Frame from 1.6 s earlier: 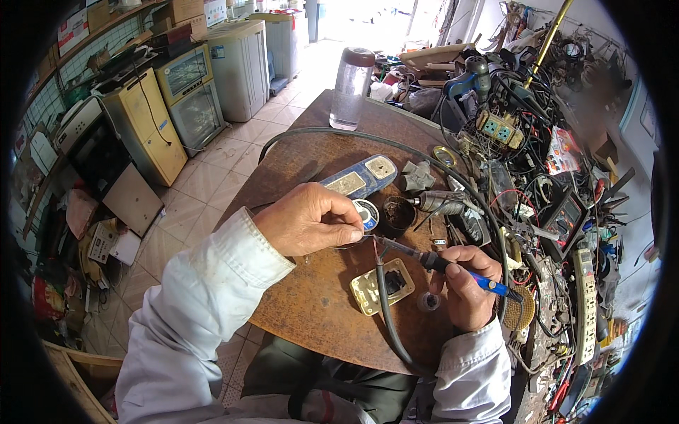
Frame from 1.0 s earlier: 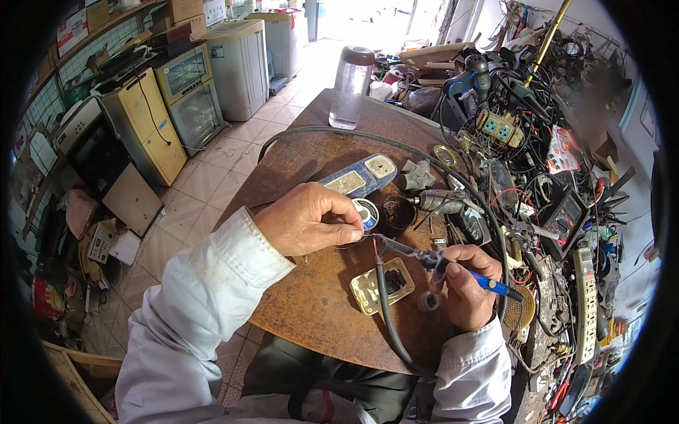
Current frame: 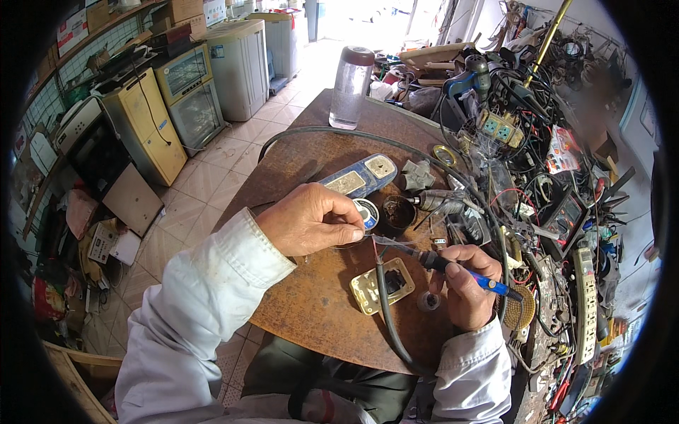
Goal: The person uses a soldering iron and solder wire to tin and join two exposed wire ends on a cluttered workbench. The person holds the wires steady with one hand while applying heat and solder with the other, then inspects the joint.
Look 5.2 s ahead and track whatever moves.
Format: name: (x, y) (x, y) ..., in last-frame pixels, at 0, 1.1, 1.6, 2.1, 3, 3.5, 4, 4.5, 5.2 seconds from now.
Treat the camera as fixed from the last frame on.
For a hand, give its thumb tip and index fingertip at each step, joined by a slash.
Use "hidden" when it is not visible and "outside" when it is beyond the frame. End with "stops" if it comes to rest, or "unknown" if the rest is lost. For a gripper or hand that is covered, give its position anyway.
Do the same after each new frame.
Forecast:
thin solder wire strand: hidden (368, 235) (368, 235) (368, 235) (365, 227) (351, 220) (352, 221) stops

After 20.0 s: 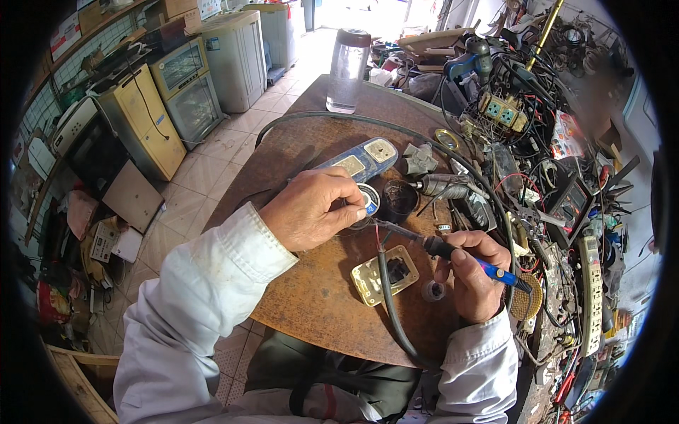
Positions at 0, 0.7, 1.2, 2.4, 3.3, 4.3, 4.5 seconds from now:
thin solder wire strand: (368, 215) (368, 215) (366, 209) (354, 191) stops
left hand: (357, 214)/(354, 208) (357, 214)/(354, 207) (358, 206)/(353, 201) (348, 191)/(340, 189) stops

